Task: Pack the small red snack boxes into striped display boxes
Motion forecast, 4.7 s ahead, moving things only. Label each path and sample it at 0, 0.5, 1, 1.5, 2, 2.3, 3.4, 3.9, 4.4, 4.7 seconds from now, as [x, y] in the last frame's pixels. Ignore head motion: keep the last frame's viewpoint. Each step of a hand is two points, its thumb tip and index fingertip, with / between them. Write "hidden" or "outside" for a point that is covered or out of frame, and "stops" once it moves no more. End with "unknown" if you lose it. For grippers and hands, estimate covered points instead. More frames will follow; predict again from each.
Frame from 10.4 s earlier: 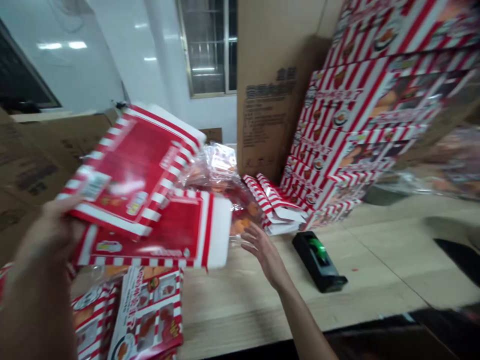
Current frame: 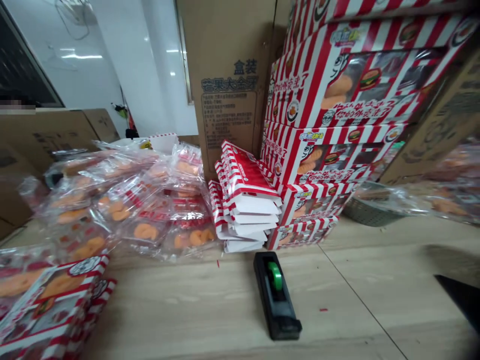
clear bagged toy snack tray: hidden hidden [204, 294] [184, 313] [220, 343] outside [247, 252] [227, 250] [249, 201] [177, 201]
clear bagged toy snack tray: hidden hidden [161, 286] [138, 292] [155, 302] stops
clear bagged toy snack tray: hidden hidden [182, 345] [181, 356] stops
red striped window box: hidden hidden hidden hidden hidden hidden [66, 246] [68, 336] outside hidden

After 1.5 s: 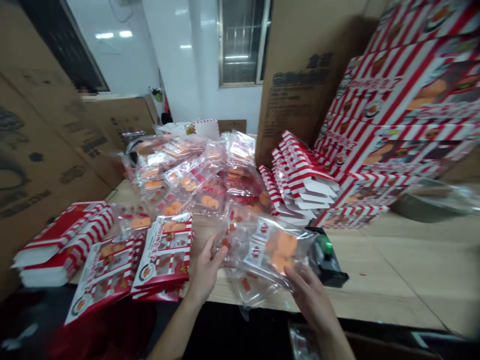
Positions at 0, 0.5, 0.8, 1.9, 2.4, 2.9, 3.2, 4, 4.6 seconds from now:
clear bagged toy snack tray: [271, 250] [309, 264] [337, 274] [315, 219] [297, 217] [342, 179] [300, 174] [259, 240] hidden
clear bagged toy snack tray: [235, 235] [248, 242] stops
red striped window box: hidden hidden hidden [220, 196] [228, 243] [213, 261] [264, 280] [239, 343] [242, 346]
left hand: [225, 244]/[220, 230] [217, 231]/[221, 222] [282, 178]/[296, 172] [204, 176]/[201, 160] [204, 211]/[201, 206] [191, 198]/[190, 193] [235, 207]/[231, 202] [217, 277]/[214, 278] [224, 280]/[219, 271]

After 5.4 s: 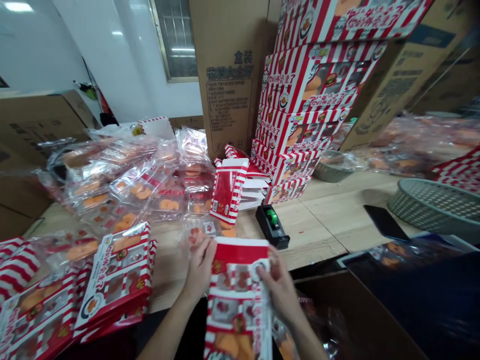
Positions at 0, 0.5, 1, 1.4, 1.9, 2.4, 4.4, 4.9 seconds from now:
clear bagged toy snack tray: [206, 230] [206, 230] [211, 230] [205, 231] [195, 216] [214, 232] hidden hidden
clear bagged toy snack tray: [220, 260] [220, 260] [220, 260] [220, 260] [220, 260] [220, 260] [254, 243] [283, 254]
red striped window box: [240, 305] [317, 240] [312, 243] [312, 243] [312, 243] [312, 243] [312, 243] hidden
red striped window box: [229, 190] [216, 198] [155, 261] [190, 314] [211, 317] [221, 330] [328, 233] [328, 233]
left hand: [213, 237]/[218, 244] [226, 171]/[223, 162] [92, 229]/[97, 227] [168, 248]/[172, 247] [186, 255]/[188, 266] [207, 262]/[211, 268] [246, 264]/[257, 247] [238, 172]/[243, 173]
right hand: [263, 260]/[268, 237] [333, 222]/[354, 223] [227, 249]/[222, 226] [219, 226]/[218, 224] [228, 226]/[227, 217] [247, 209]/[249, 188] [248, 294]/[250, 247] [292, 257]/[288, 255]

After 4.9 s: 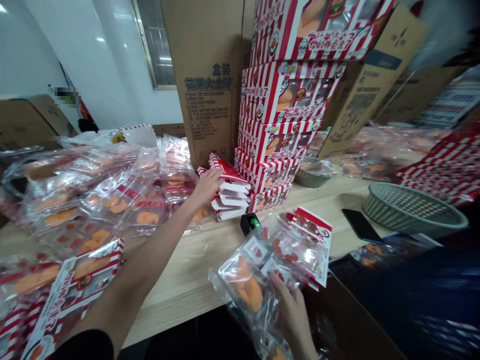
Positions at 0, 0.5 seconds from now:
clear bagged toy snack tray: [263, 270] [335, 228]
right hand: [272, 272]/[269, 269] [322, 234]/[322, 223]

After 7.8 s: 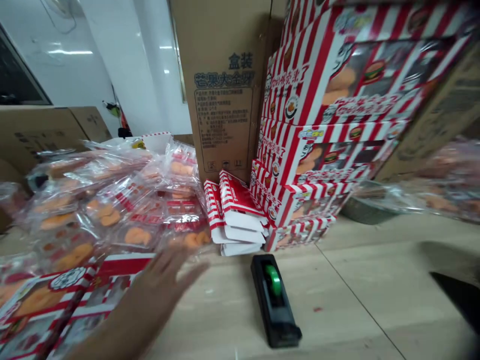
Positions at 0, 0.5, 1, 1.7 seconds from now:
red striped window box: [241, 200] [235, 187] [163, 316] outside
red striped window box: [239, 222] [236, 212] [221, 322] outside
clear bagged toy snack tray: hidden [374, 340] [390, 326] [320, 305]
left hand: [188, 270]/[217, 255] [209, 201]/[220, 198] [175, 249]/[170, 244] [78, 222]/[103, 216]

